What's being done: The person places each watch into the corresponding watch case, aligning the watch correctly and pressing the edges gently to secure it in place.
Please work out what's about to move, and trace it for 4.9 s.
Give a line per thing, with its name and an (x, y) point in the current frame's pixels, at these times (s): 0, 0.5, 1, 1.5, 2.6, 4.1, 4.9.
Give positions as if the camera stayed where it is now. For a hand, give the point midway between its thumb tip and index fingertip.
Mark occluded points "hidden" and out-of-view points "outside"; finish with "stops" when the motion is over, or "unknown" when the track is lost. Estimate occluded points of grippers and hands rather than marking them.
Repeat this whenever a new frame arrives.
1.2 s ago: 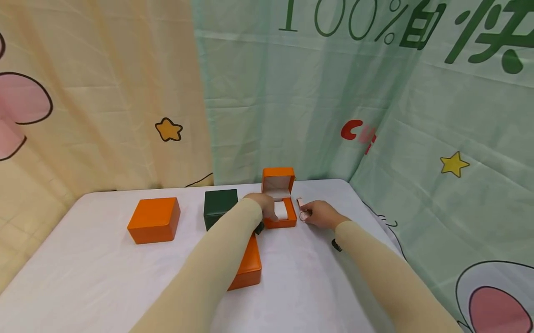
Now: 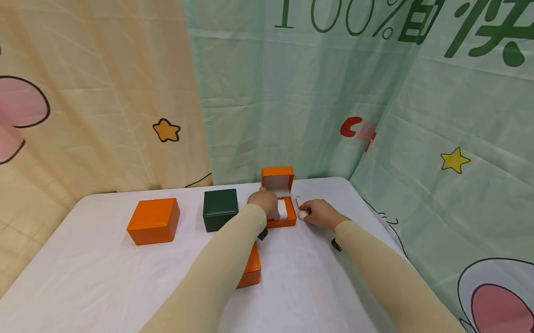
pink-strapped square watch: (303, 214) (302, 214) (303, 213) (304, 211) (262, 199) (236, 206) (236, 202)
white watch cushion: (282, 209) (282, 206) (283, 204) (282, 205) (233, 203) (223, 215) (224, 211)
left hand: (273, 216) (273, 211) (276, 210) (274, 210) (230, 204) (219, 215) (219, 212)
right hand: (300, 216) (301, 216) (300, 216) (301, 212) (259, 202) (234, 205) (233, 202)

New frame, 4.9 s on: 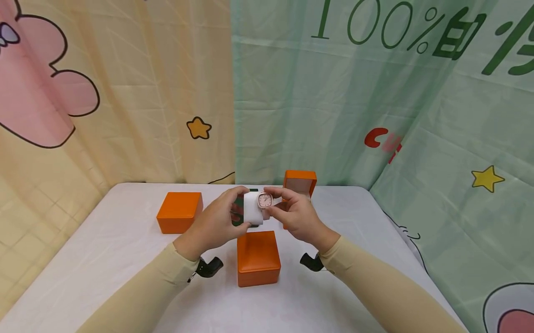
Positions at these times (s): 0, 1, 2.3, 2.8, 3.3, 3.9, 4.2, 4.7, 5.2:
right hand: (263, 201) (263, 200) (258, 206) (258, 208) (258, 208) (256, 210) stops

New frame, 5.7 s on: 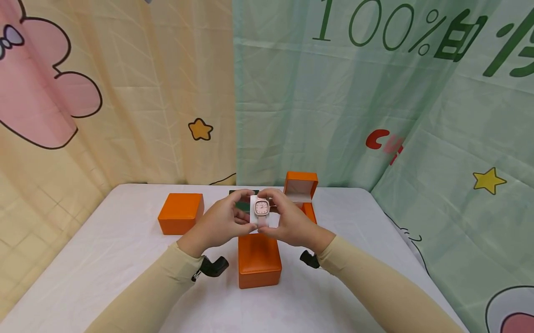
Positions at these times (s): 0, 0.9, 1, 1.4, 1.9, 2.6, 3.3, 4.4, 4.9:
pink-strapped square watch: (262, 208) (263, 208) (262, 208) (264, 208) (266, 204) (281, 196) (295, 194) (304, 199) (304, 202)
white watch cushion: (257, 212) (258, 211) (258, 211) (259, 212) (262, 207) (278, 201) (293, 197) (301, 205) (301, 208)
left hand: (254, 211) (255, 210) (255, 211) (256, 211) (259, 207) (273, 201) (289, 197) (296, 208) (296, 211)
right hand: (255, 214) (257, 211) (256, 212) (258, 213) (268, 207) (281, 201) (296, 198) (303, 204) (302, 206)

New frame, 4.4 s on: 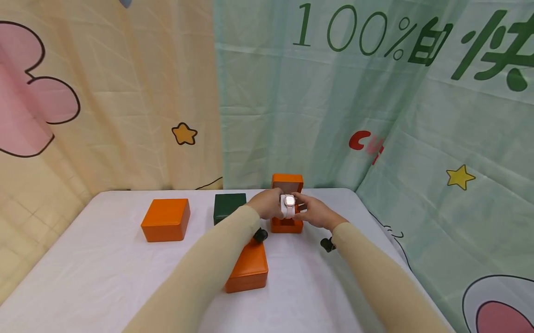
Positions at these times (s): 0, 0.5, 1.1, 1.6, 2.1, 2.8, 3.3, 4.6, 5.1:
pink-strapped square watch: (290, 201) (290, 203) (290, 208) stops
left hand: (282, 210) (282, 212) (281, 220) stops
right hand: (289, 205) (288, 208) (289, 213) (289, 215) stops

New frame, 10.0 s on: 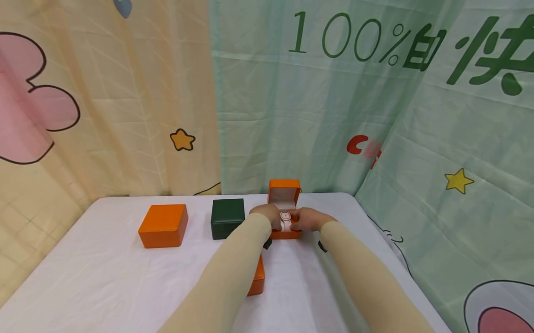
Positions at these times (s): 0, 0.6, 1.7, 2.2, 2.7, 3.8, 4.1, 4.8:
left hand: (276, 229) (275, 230) (270, 192) (274, 187) stops
right hand: (288, 227) (288, 226) (302, 193) (296, 181) stops

